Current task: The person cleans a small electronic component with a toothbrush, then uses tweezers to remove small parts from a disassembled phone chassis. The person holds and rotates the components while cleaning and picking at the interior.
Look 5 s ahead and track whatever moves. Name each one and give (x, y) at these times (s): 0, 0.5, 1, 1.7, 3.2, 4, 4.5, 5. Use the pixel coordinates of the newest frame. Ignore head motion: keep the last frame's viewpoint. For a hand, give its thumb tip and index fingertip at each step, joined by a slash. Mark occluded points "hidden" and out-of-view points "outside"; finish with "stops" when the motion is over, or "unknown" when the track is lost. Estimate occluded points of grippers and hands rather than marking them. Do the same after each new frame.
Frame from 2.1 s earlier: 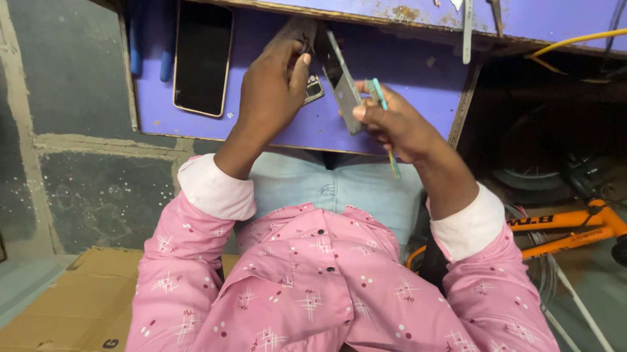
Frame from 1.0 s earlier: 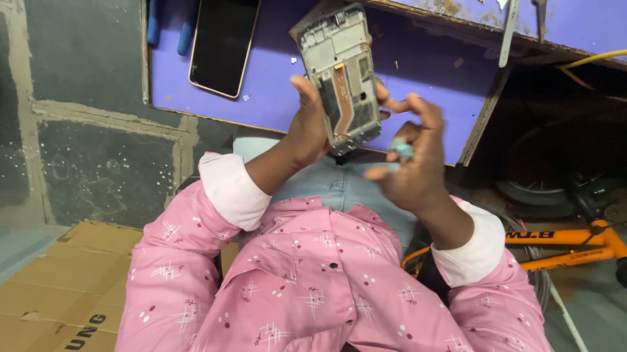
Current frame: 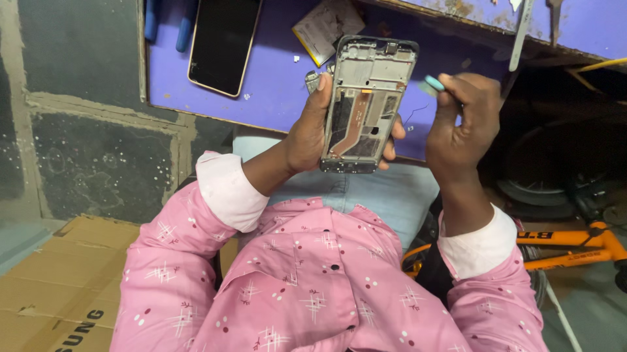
disassembled phone chassis: (366, 105) (369, 107) (373, 110) (368, 101) (353, 86) (341, 85) stops
blue and green toothbrush: (437, 87) (444, 98) stops
left hand: (319, 71)/(395, 93) (320, 74)/(394, 95) (325, 76)/(399, 98) (317, 66)/(395, 90) (301, 66)/(383, 80) (303, 70)/(380, 78) (308, 76)/(380, 80) (316, 75)/(373, 57)
right hand: (438, 90)/(445, 83) (436, 80)/(446, 77) (492, 147)/(465, 104) (469, 102)/(475, 94) (381, 139)/(388, 119) (374, 139)/(373, 132) (374, 140)/(374, 130) (371, 138)/(376, 127)

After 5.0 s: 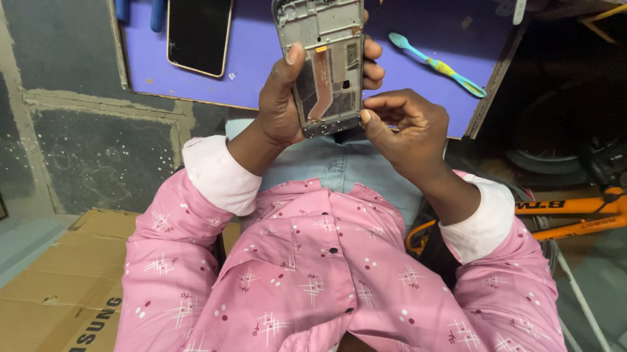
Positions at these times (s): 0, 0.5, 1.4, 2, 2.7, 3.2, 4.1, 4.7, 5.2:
disassembled phone chassis: (326, 61) (332, 65) (330, 66) (358, 81) (363, 97) (364, 102) (364, 100) (352, 92) (347, 94)
curved metal tweezers: (519, 10) (519, 10) (519, 10) (519, 10) (519, 10) (519, 10) outside (460, 97) (407, 119)
left hand: (290, 48)/(357, 23) (299, 46)/(363, 36) (265, 41)/(363, 28) (312, 57)/(386, 62) (323, 66)/(391, 71) (324, 67)/(399, 77) (355, 75)/(369, 33) (326, 60)/(363, 5) (302, 27)/(363, 4)
right hand: (363, 115)/(368, 103) (363, 114)/(369, 104) (367, 115)/(375, 106) (390, 92)/(419, 88) (401, 88)/(423, 77) (417, 81)/(427, 76) (571, 5)/(559, 7) (528, 85)/(532, 88) (498, 88)/(466, 105)

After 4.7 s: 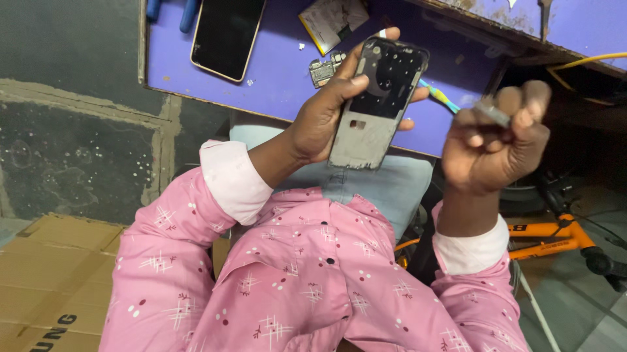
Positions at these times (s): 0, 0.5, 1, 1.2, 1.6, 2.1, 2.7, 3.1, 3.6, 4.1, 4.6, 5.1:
disassembled phone chassis: (377, 105) (371, 107) (372, 105) (380, 99) (377, 123) (382, 137) (394, 125) stops
curved metal tweezers: (495, 114) (446, 129) (448, 136) (418, 123) (494, 91) (458, 135) (440, 118) (436, 115) (435, 117) (436, 120) (437, 122) (444, 122)
left hand: (362, 73)/(393, 30) (341, 41)/(394, 30) (351, 36)/(403, 29) (355, 34)/(402, 23) (355, 48)/(409, 45) (359, 71)/(403, 67) (377, 61)/(420, 60) (377, 63)/(418, 62) (375, 63)/(419, 63) (376, 62)/(429, 67) stops
right hand: (523, 114)/(526, 117) (498, 115)/(469, 127) (509, 108)/(476, 100) (458, 116)/(450, 104) (501, 82)/(496, 37) (468, 136)/(467, 126) (419, 102)/(445, 100) (414, 99)/(437, 89) (416, 98)/(437, 90) (417, 98)/(435, 91) (418, 105)/(431, 96) (421, 105)/(437, 96)

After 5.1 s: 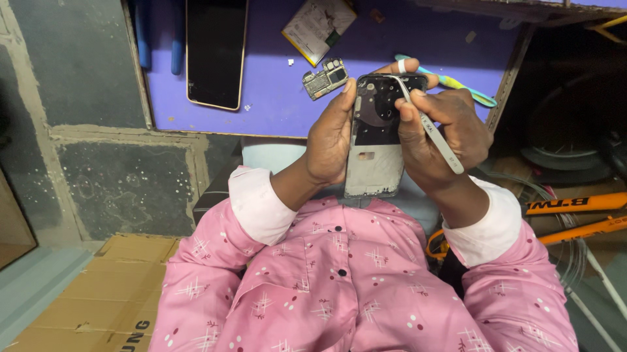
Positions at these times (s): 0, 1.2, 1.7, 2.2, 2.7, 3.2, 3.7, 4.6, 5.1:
curved metal tweezers: (428, 123) (419, 130) (411, 133) (420, 133) (426, 134) (424, 136) (424, 137) stops
left hand: (348, 76)/(407, 71) (351, 76)/(407, 67) (344, 74)/(400, 63) (351, 82)/(408, 70) (353, 81)/(410, 71) (354, 85)/(414, 77) stops
right hand: (399, 110)/(415, 98) (394, 112)/(413, 101) (389, 113)/(407, 103) (393, 113)/(416, 104) (395, 113)/(416, 104) (389, 120)/(408, 107) (391, 115)/(410, 105) (391, 119)/(411, 111) (390, 117)/(408, 110)

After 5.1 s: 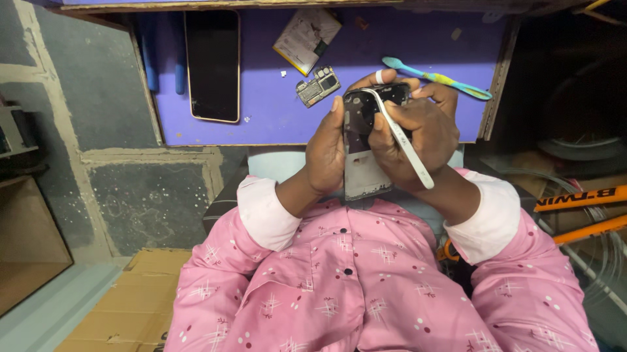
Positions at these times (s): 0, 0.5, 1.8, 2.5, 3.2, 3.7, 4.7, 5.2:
disassembled phone chassis: (370, 143) (370, 144) (367, 145) (366, 142) (368, 142) (370, 147) (371, 157) (370, 151)
curved metal tweezers: (402, 137) (396, 137) (394, 136) (396, 137) (399, 137) (416, 141) (417, 173) (416, 151)
left hand: (334, 94)/(389, 81) (337, 89)/(393, 80) (337, 86)/(394, 76) (342, 83)/(399, 77) (344, 82)/(399, 76) (316, 75)/(405, 77) (338, 105)/(392, 125) (350, 117)/(363, 123)
right hand: (370, 118)/(388, 110) (362, 121)/(380, 110) (361, 124)/(377, 113) (362, 123)/(378, 109) (363, 125)/(374, 114) (374, 130)/(384, 112) (382, 163)/(399, 146) (378, 144)/(397, 125)

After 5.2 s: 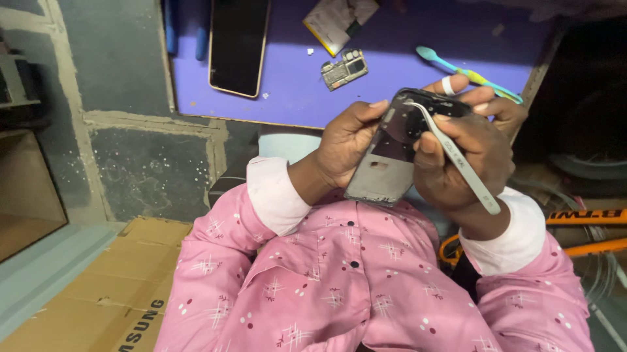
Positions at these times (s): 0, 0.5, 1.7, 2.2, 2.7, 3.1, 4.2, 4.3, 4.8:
curved metal tweezers: (456, 155) (446, 152) (454, 152) (449, 150) (448, 146) (448, 139) stops
left hand: (380, 110)/(395, 118) (383, 112)/(397, 120) (383, 105)/(408, 121) (379, 103)/(401, 114) (375, 98)/(401, 109) (380, 90)/(437, 74) (387, 93)/(443, 79) stops
right hand: (416, 142)/(436, 124) (412, 132)/(431, 118) (418, 134)/(438, 118) (415, 129)/(429, 115) (411, 122)/(423, 110) (404, 122)/(417, 110) (418, 120)/(435, 106) stops

